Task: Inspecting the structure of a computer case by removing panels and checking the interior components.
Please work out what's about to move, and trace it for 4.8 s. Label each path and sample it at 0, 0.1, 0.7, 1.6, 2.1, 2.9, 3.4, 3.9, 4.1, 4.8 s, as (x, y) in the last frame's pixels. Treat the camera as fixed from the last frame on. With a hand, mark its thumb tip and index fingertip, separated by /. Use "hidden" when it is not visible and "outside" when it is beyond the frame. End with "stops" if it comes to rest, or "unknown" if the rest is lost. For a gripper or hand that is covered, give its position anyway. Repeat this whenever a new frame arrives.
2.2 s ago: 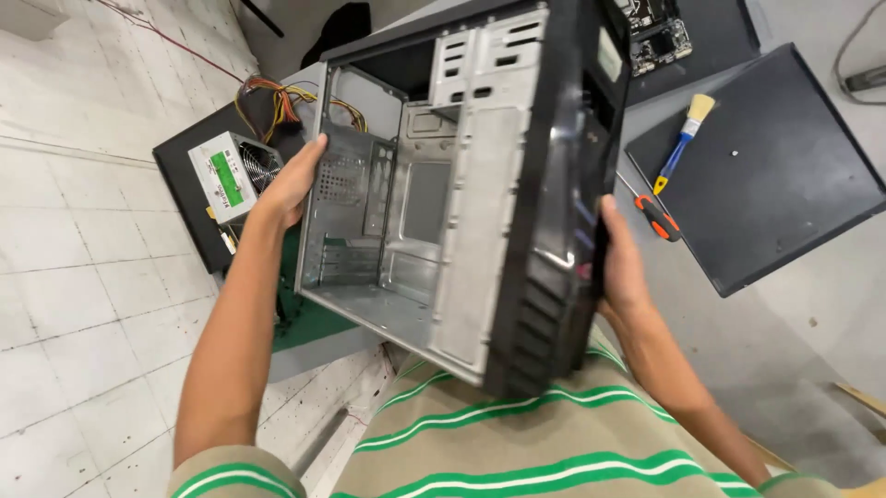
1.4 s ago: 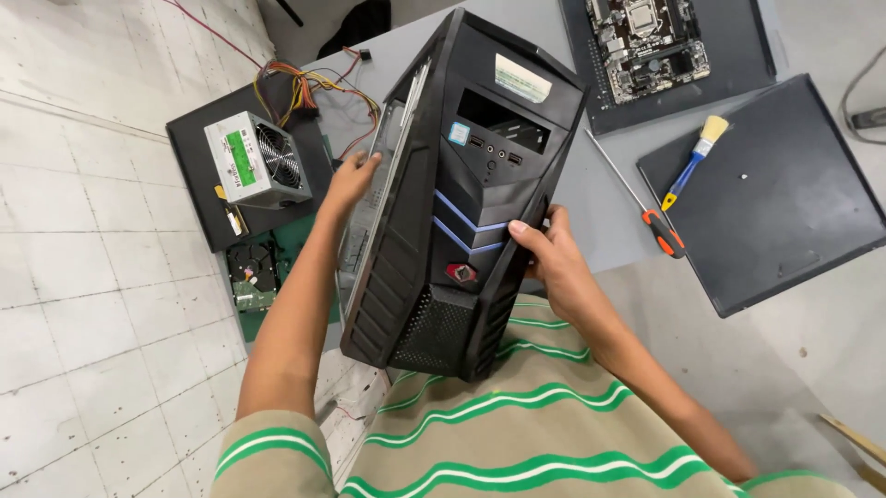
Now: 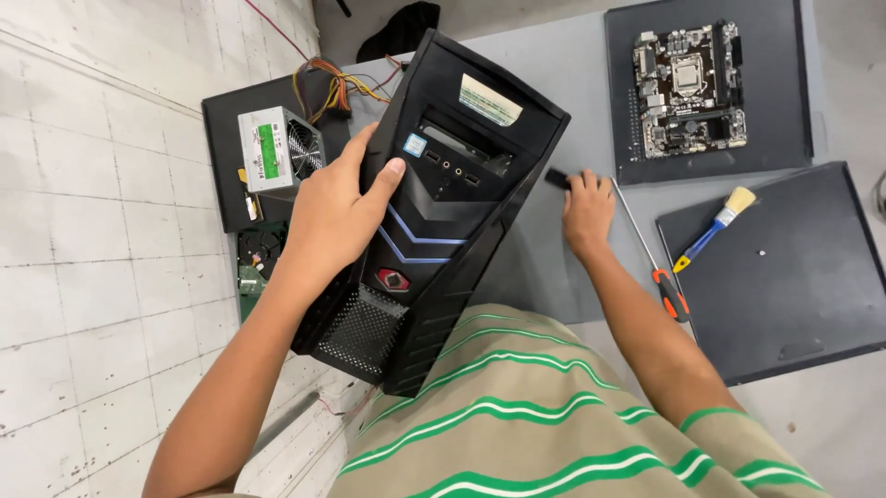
black computer case: (426, 214) (427, 212) (427, 209) (387, 206) (387, 204) (366, 215) (366, 215) (382, 203) (380, 197) (379, 195)
black drive bay cover: (561, 180) (564, 180) (592, 52) (407, 99) (410, 101) (369, 65) (422, 57) (409, 98) (405, 95) (402, 92)
left hand: (403, 164)/(380, 126) (400, 162)/(377, 129) (390, 147)/(372, 109) (370, 127)/(377, 66) (391, 119)/(378, 67) (373, 125)/(364, 112) (407, 155)/(384, 86) (415, 151)/(364, 54) (410, 147)/(370, 64) (408, 143)/(368, 65)
right hand: (569, 192)/(571, 174) (571, 194)/(572, 183) (590, 76)/(601, 34) (404, 112)/(405, 86) (428, 136)/(429, 80) (382, 111)/(382, 71) (399, 90)/(393, 52) (438, 119)/(426, 85) (428, 117)/(422, 91) (455, 109)/(430, 92)

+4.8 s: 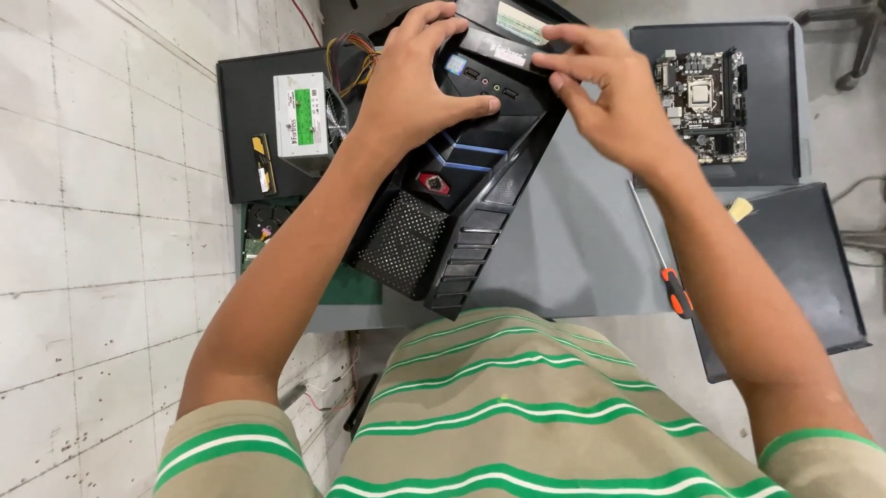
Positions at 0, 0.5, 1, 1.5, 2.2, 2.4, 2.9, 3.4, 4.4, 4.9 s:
black computer case: (461, 155) (462, 156) (463, 155) (460, 156) (461, 158) (460, 159) (460, 156) (469, 159) (557, 190) (580, 228)
black drive bay cover: (504, 53) (503, 56) (504, 57) (502, 58) (502, 64) (502, 63) (502, 62) (507, 70) (633, 116) hidden
left hand: (495, 106)/(466, 24) (498, 106)/(466, 25) (501, 107)/(467, 23) (500, 109)/(470, 45) (501, 111)/(466, 28) (501, 111)/(469, 34) (500, 109)/(472, 44) (503, 111)/(458, 17) (470, 103)/(456, 87) (459, 171)/(452, 188)
right hand: (554, 75)/(533, 54) (549, 74)/(548, 61) (549, 74)/(545, 67) (541, 83)/(540, 68) (530, 67)/(548, 64) (533, 72)/(554, 67) (535, 58)/(504, 63) (598, 109)/(592, 93) (657, 215)/(612, 210) (730, 236)/(682, 254)

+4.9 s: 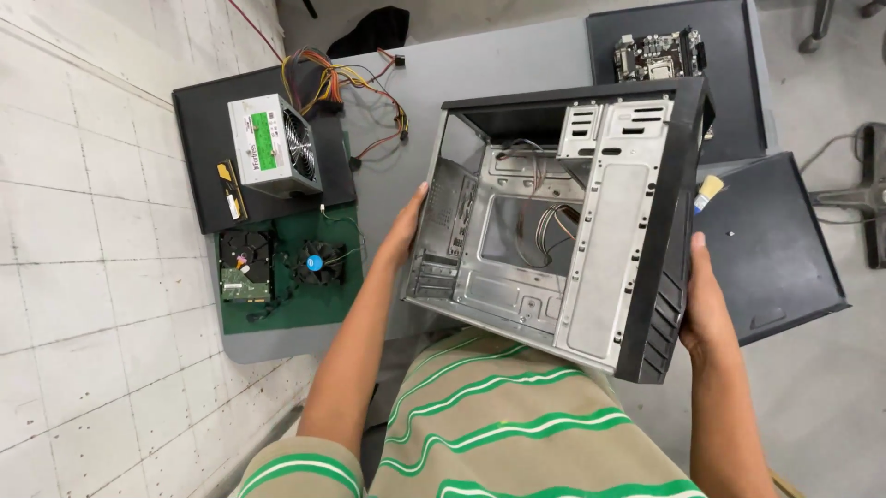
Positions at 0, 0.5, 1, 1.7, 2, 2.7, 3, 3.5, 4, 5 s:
black computer case: (554, 228) (521, 229) (523, 176) (508, 207) (511, 204) (501, 206) stops
bundle of front panel wires: (547, 221) (517, 226) (504, 197) (497, 222) (507, 207) (557, 168) (524, 168) (531, 182) (485, 177) (516, 173)
left hand: (429, 182)/(426, 197) (411, 218)/(393, 218) (432, 255)/(401, 238) (496, 306)/(498, 316) (487, 286)/(488, 269) (462, 269)/(457, 260) stops
right hand: (699, 226)/(656, 245) (650, 220)/(617, 239) (615, 76)/(608, 96) (467, 155)/(472, 88) (513, 204)/(532, 200) (557, 167)/(553, 168) (518, 154)/(524, 160) (537, 179)/(538, 176) (477, 177)/(480, 176) (462, 185)/(469, 168)

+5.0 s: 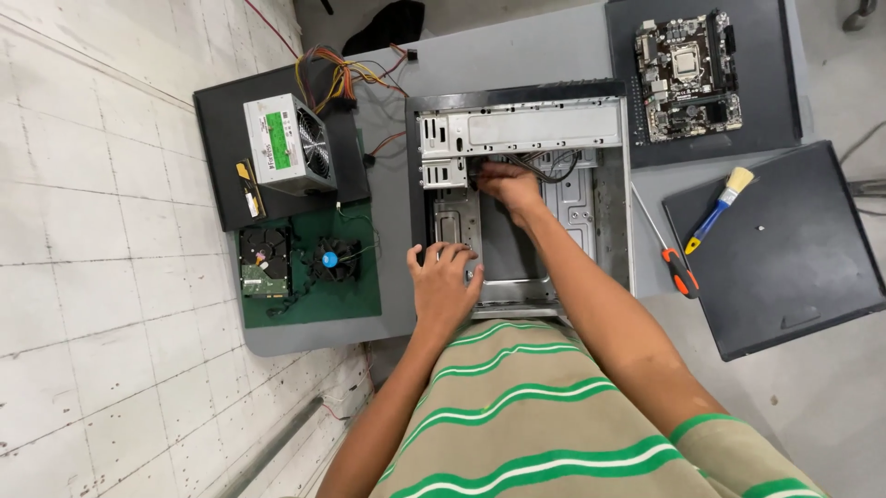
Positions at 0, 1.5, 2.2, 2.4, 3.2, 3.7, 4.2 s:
right hand: (477, 179)/(485, 162) (536, 184)/(554, 183) (565, 138)/(568, 129) (567, 154)/(567, 151) (475, 215)/(485, 200) (489, 170)/(490, 165) (521, 191)/(528, 204)

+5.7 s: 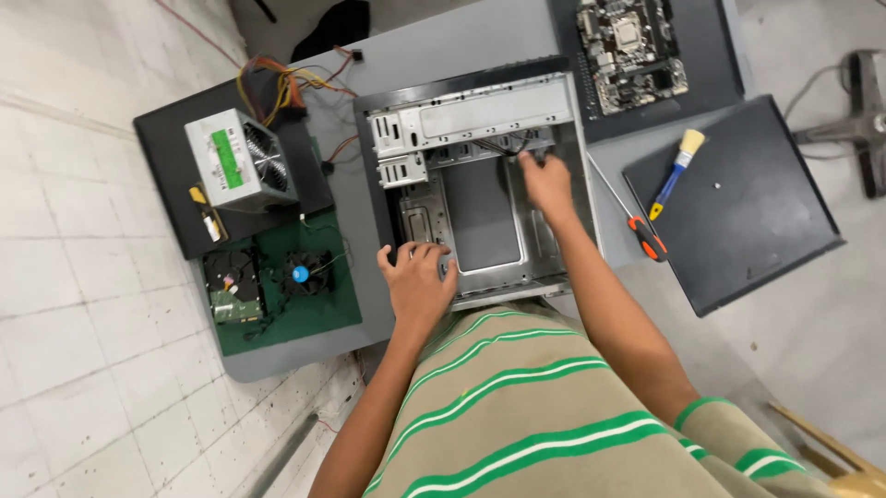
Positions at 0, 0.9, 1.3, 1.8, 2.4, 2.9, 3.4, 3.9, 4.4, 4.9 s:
black computer case: (478, 187) (476, 194) (471, 176) (491, 155) (389, 186) (438, 183) (479, 186) (465, 193) (473, 194) (473, 190)
bundle of front panel wires: (509, 144) (505, 147) (508, 122) hidden hidden hidden (473, 176) hidden hidden hidden
blue and yellow paintbrush: (677, 170) (677, 170) (677, 170) (677, 170) (677, 170) (677, 170) (677, 170) (677, 170) (684, 171) (609, 184)
left hand: (450, 260)/(447, 255) (410, 262)/(383, 248) (401, 269)/(396, 261) (391, 226)/(398, 213) (340, 231)/(359, 231) (351, 247)/(357, 248) (382, 233)/(391, 235) (367, 226)/(371, 227) (424, 216)/(376, 214) (425, 216)/(381, 216)
right hand: (526, 154)/(534, 167) (587, 221)/(578, 232) (596, 181)/(587, 204) (570, 186)/(590, 155) (486, 179)/(487, 195) (534, 165)/(541, 182) (572, 168)/(586, 184) (567, 174)/(585, 176) (669, 181)/(686, 183) (605, 210)/(608, 200)

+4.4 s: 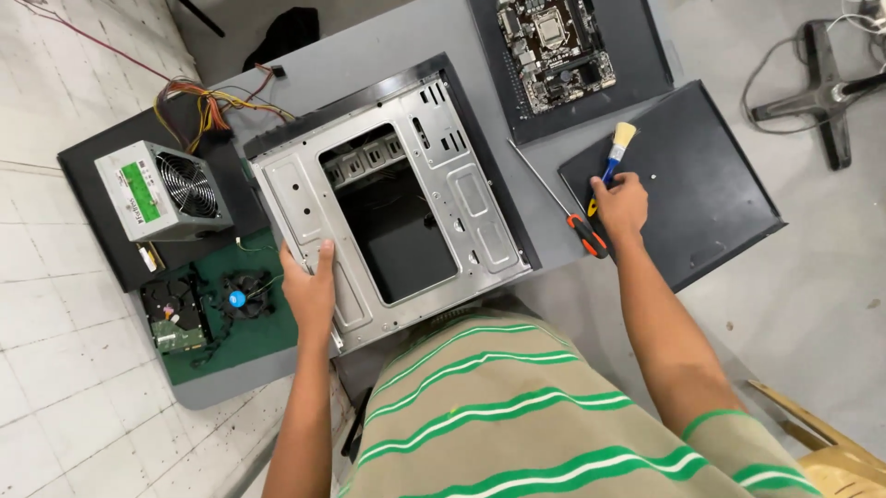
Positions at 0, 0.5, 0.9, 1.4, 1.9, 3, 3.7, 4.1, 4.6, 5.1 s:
blue and yellow paintbrush: (611, 167) (529, 188) (519, 196) (519, 196) (519, 196) hidden hidden hidden hidden hidden
black case side panel: (671, 188) (671, 188) (671, 188) (671, 188) (667, 201) (435, 230) (403, 230) (398, 220) (399, 218) (400, 210)
left hand: (332, 237)/(291, 236) (333, 236)/(294, 237) (334, 238)/(295, 239) (417, 229)/(438, 217) (409, 239)/(401, 266) (291, 195)/(355, 204) (307, 262)/(329, 276) (295, 252)/(290, 249) (301, 250)/(287, 240) (303, 247)/(294, 245)
right hand: (599, 178)/(618, 178) (535, 211)/(538, 201) (655, 185)/(666, 180) (547, 195)/(547, 201) (686, 245)/(714, 271) (546, 307)/(495, 288) (465, 281)/(484, 235) (469, 270)/(499, 216) (462, 285)/(481, 226) (471, 307)/(468, 233)

